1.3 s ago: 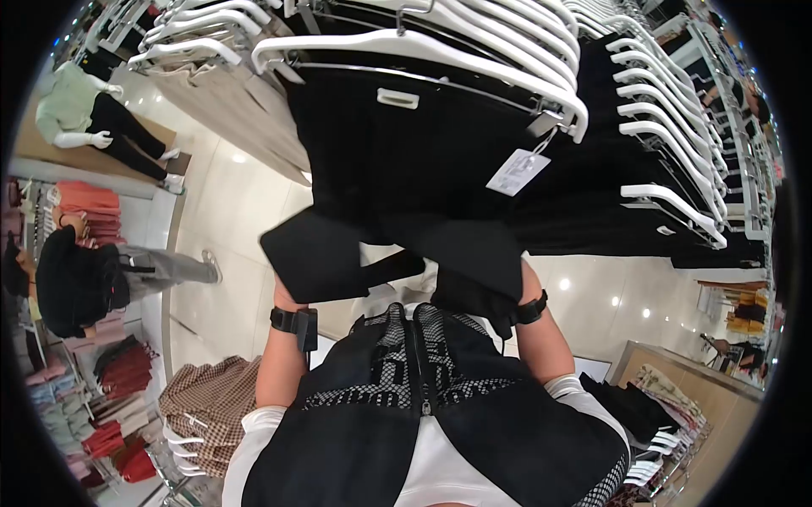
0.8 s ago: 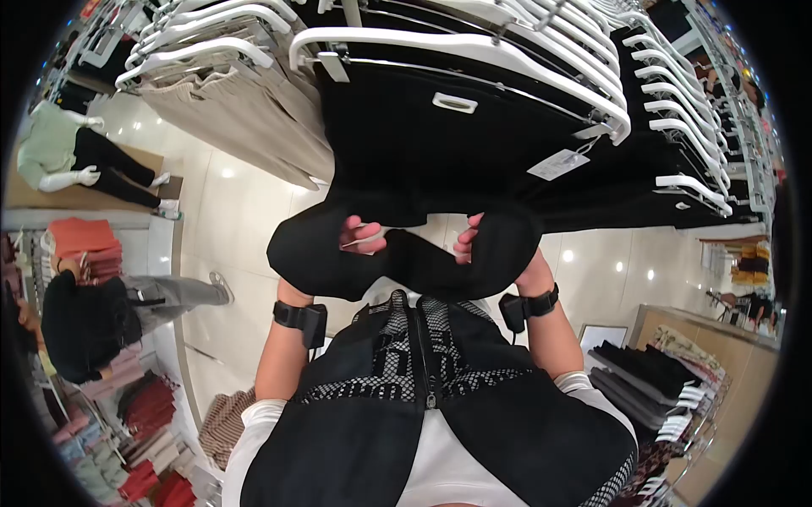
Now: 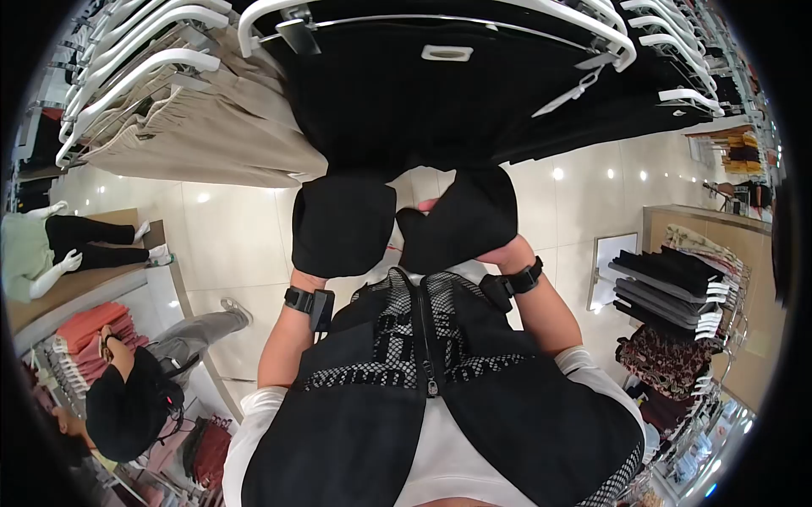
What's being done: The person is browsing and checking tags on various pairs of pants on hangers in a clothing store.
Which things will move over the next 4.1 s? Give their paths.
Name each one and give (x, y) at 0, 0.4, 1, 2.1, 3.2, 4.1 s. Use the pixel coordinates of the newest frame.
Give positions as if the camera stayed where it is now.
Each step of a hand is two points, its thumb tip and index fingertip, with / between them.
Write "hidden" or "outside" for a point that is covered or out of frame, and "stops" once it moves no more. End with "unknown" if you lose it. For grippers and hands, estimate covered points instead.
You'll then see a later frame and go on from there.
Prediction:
black pants on a white clip hanger: (416, 127) (454, 129) (460, 145) (397, 133) (437, 121) (415, 116)
left hand: (365, 232)/(361, 199) (451, 251)/(461, 228) (473, 277)/(478, 254) (347, 259)/(355, 232) (388, 239)/(408, 199) (316, 175)/(349, 166)
right hand: (458, 211)/(433, 205) (521, 226)/(501, 221) (531, 204)/(510, 212) (426, 205)/(411, 200) (509, 173)/(483, 172) (482, 188)/(457, 167)

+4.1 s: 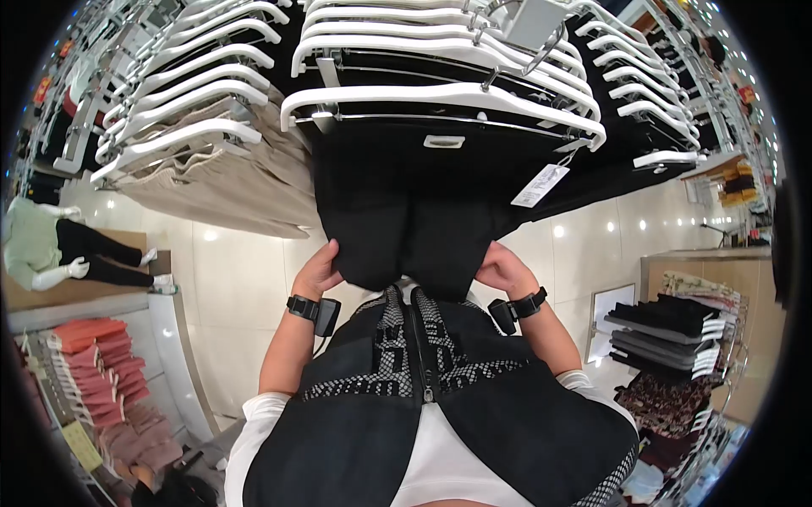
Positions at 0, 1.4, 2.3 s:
black pants on a white clip hanger: (419, 193) (443, 177) (430, 187)
left hand: (332, 239)/(360, 232) (354, 211)/(356, 208) (384, 234)/(382, 234)
right hand: (474, 258)/(453, 238) (541, 182)/(536, 176) (520, 204)/(514, 197)

